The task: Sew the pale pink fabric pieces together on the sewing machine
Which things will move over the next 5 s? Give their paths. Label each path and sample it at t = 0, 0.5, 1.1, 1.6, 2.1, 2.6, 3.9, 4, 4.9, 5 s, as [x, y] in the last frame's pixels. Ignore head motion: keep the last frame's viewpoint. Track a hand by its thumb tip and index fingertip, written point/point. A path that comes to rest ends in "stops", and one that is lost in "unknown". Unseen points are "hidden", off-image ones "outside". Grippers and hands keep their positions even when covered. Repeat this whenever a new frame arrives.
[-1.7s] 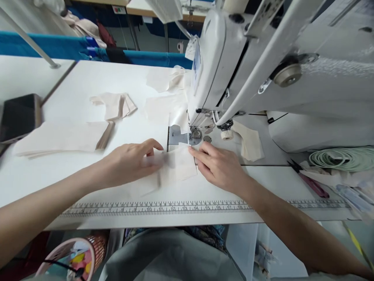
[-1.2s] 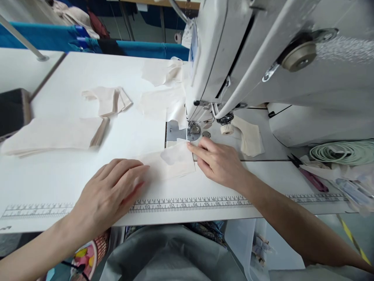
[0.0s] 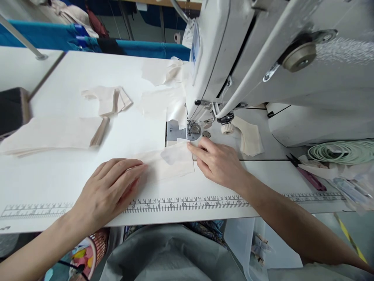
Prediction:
sheer cream fabric piece: [250, 136] [250, 136] [250, 136] [253, 133] [253, 132] [256, 134] [163, 175] [170, 167] [177, 155] [177, 155]
left hand: [136, 179]/[148, 170] [133, 181]/[150, 169] [212, 205]/[232, 194] [252, 165]/[258, 158] [252, 159]/[251, 150] [258, 158]/[254, 144] [169, 158]/[163, 159] [174, 152]/[169, 152] [179, 140]/[176, 141] [179, 139]/[176, 141]
right hand: [201, 154]/[187, 145] [198, 155]/[186, 144] [276, 151]/[265, 143] [275, 143]/[268, 145] [280, 137]/[272, 140] [278, 134]/[274, 133] [178, 212]/[168, 204] [182, 197]/[174, 190] [187, 174]/[182, 175] [187, 173]/[182, 175]

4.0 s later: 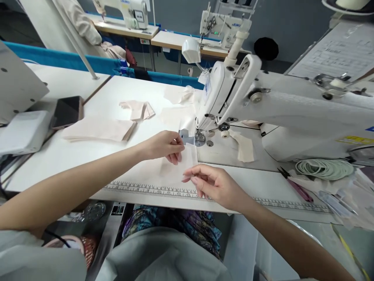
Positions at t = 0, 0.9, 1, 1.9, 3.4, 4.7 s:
long pale pink fabric piece: [168, 167] [168, 167] [168, 167] [168, 167] [171, 167] [172, 154]
sheer cream fabric piece: [180, 162] [185, 156] [186, 155] [186, 156] [184, 159] [188, 150]
left hand: [186, 149]/[181, 149] [189, 143]/[186, 144] [189, 143]/[186, 144] [189, 143]/[187, 144] [188, 143]/[186, 144] [193, 155]/[193, 145]
right hand: [191, 178]/[183, 176] [194, 166]/[189, 169] [194, 166]/[189, 169] [197, 166]/[191, 169] [199, 160]/[193, 150] [201, 149]/[194, 141]

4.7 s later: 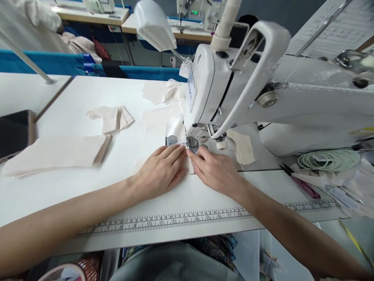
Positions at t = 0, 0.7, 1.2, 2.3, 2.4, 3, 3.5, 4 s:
left hand: [185, 169]/[185, 155] [185, 168]/[186, 154] [185, 167]/[185, 154] [184, 166]/[187, 151] [184, 166]/[187, 152] [184, 176]/[185, 169] stops
right hand: [194, 160]/[186, 149] [195, 162]/[188, 152] [195, 162]/[189, 152] [208, 140]/[210, 145] [207, 141]/[210, 144] [203, 165]/[198, 166] [196, 173]/[192, 171] [196, 165]/[193, 167]

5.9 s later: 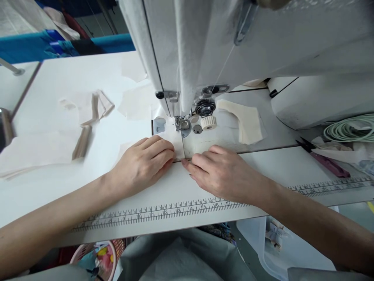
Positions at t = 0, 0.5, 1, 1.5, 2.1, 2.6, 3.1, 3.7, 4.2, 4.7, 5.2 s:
long pale pink fabric piece: [151, 148] [148, 147] [147, 146] [146, 146] [146, 147] [146, 147] [146, 148] [146, 148] [142, 148] stops
right hand: [195, 168]/[190, 165] [196, 168]/[186, 162] [197, 167]/[187, 164] [195, 167]/[186, 161] [195, 166]/[186, 161] [193, 167]/[190, 165] [192, 168]/[192, 169] [193, 167]/[188, 166] [191, 168]/[181, 163] stops

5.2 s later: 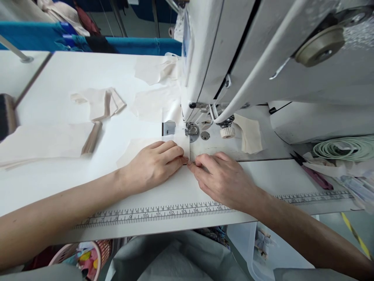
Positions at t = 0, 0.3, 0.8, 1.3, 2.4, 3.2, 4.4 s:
long pale pink fabric piece: [155, 148] [155, 147] [155, 148] [154, 147] [152, 136] [152, 131] [152, 130]
sheer cream fabric piece: [179, 147] [179, 146] [179, 147] [179, 146] [175, 132] [175, 126] [174, 124]
left hand: [182, 163]/[184, 162] [182, 163]/[185, 160] [183, 162]/[181, 163] [182, 165]/[183, 163] [182, 150]/[184, 148] [181, 143]/[185, 141] [180, 143]/[184, 144]
right hand: [200, 171]/[191, 166] [200, 172]/[189, 165] [201, 171]/[189, 164] [199, 173]/[189, 165] [198, 158]/[188, 150] [201, 153]/[190, 147] [202, 152]/[190, 143]

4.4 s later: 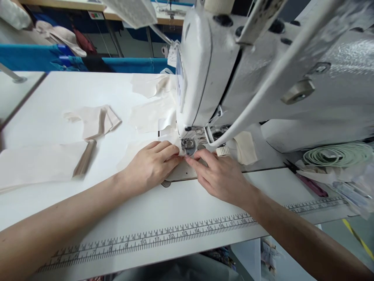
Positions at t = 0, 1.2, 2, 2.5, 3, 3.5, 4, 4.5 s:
long pale pink fabric piece: [148, 148] [145, 141] [136, 140] [144, 139] [151, 138] stops
sheer cream fabric piece: [170, 140] [168, 137] [162, 134] [165, 138] [168, 142] stops
small pale pink fabric piece: [91, 120] [91, 120] [91, 120] [91, 120] [91, 120] [92, 124] [84, 129] [170, 203]
left hand: [177, 160]/[180, 159] [178, 163]/[182, 154] [178, 160]/[181, 150] [167, 123]/[170, 114] [71, 130]/[77, 129] [85, 131]/[89, 130] [83, 122]/[82, 126] [170, 233]/[183, 202]
right hand: [200, 167]/[187, 158] [199, 161]/[186, 150] [202, 147]/[207, 153] unknown

